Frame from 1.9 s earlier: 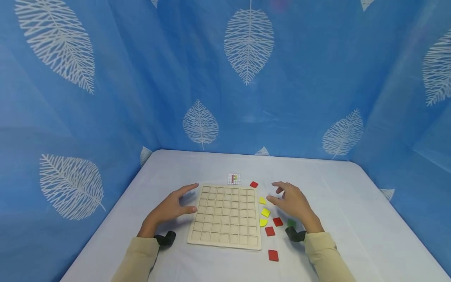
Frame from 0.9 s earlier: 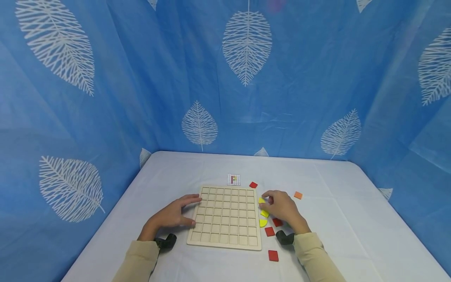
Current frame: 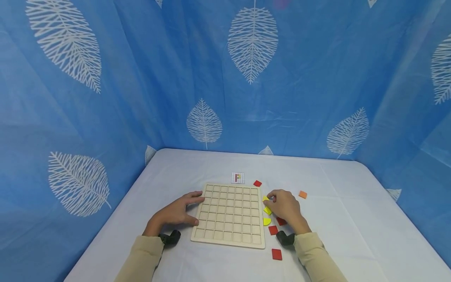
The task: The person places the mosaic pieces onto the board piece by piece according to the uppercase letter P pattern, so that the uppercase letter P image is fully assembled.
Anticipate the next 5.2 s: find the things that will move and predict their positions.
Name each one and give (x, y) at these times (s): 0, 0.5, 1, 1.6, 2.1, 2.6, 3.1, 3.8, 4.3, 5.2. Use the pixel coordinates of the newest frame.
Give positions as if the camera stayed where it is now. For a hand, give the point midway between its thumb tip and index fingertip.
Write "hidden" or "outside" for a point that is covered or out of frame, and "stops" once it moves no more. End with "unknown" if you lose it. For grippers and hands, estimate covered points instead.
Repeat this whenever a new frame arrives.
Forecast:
yellow quarter-circle mosaic tile: (266, 199) (266, 199) (266, 199) (265, 196) (262, 193) (255, 192) (246, 190) (239, 194) stops
right hand: (268, 202) (268, 201) (268, 201) (266, 199) (264, 196) (257, 195) (248, 193) (240, 197) stops

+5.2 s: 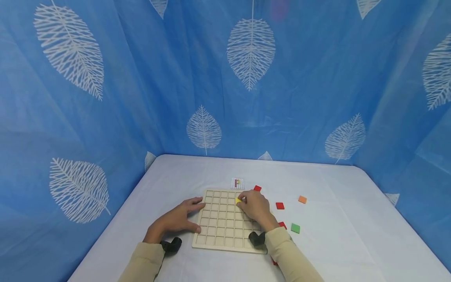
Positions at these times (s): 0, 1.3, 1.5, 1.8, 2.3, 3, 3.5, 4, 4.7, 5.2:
right hand: (239, 203) (241, 201) (245, 196) (254, 190) (272, 185) (292, 180) (298, 186) (301, 193) (304, 198) (305, 200)

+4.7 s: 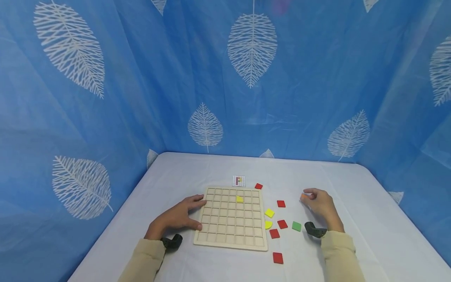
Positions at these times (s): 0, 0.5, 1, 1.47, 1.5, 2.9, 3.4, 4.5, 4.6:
orange square mosaic tile: (303, 197) (304, 197) (304, 197) (303, 197) (303, 197) (296, 188) (285, 179) (247, 181) (245, 183)
right hand: (305, 196) (306, 199) (307, 198) (306, 198) (306, 198) (298, 190) (286, 179) (248, 183) (245, 184)

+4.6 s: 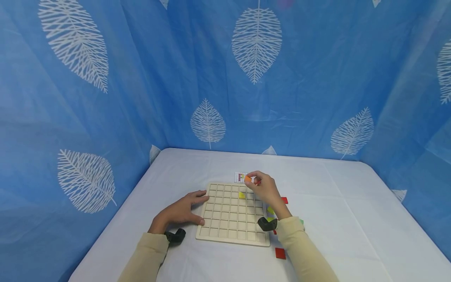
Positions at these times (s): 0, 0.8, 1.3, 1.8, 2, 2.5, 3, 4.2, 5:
orange square mosaic tile: (248, 179) (237, 188) (236, 190) (234, 193) stops
right hand: (247, 180) (236, 188) (235, 191) (234, 193) (234, 194) (234, 195) (234, 195) (235, 194) (251, 184)

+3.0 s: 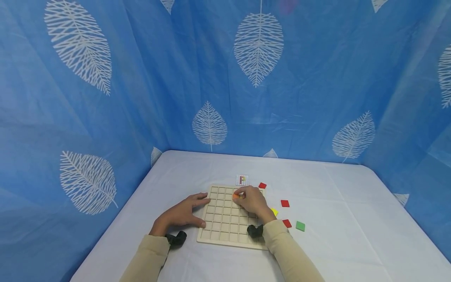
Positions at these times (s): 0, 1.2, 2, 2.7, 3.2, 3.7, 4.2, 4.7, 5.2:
right hand: (235, 198) (236, 197) (252, 186) (276, 186) (288, 194) (288, 200) (288, 204) stops

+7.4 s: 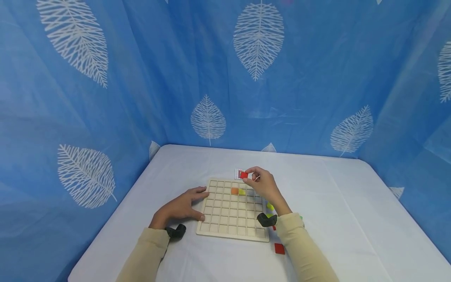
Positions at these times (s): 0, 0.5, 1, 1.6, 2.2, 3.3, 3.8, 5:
red square mosaic tile: (244, 175) (233, 178) (229, 184) (227, 187) (227, 189) stops
right hand: (246, 177) (235, 180) (230, 185) (230, 189) (228, 192) (228, 193) (228, 191) (244, 178)

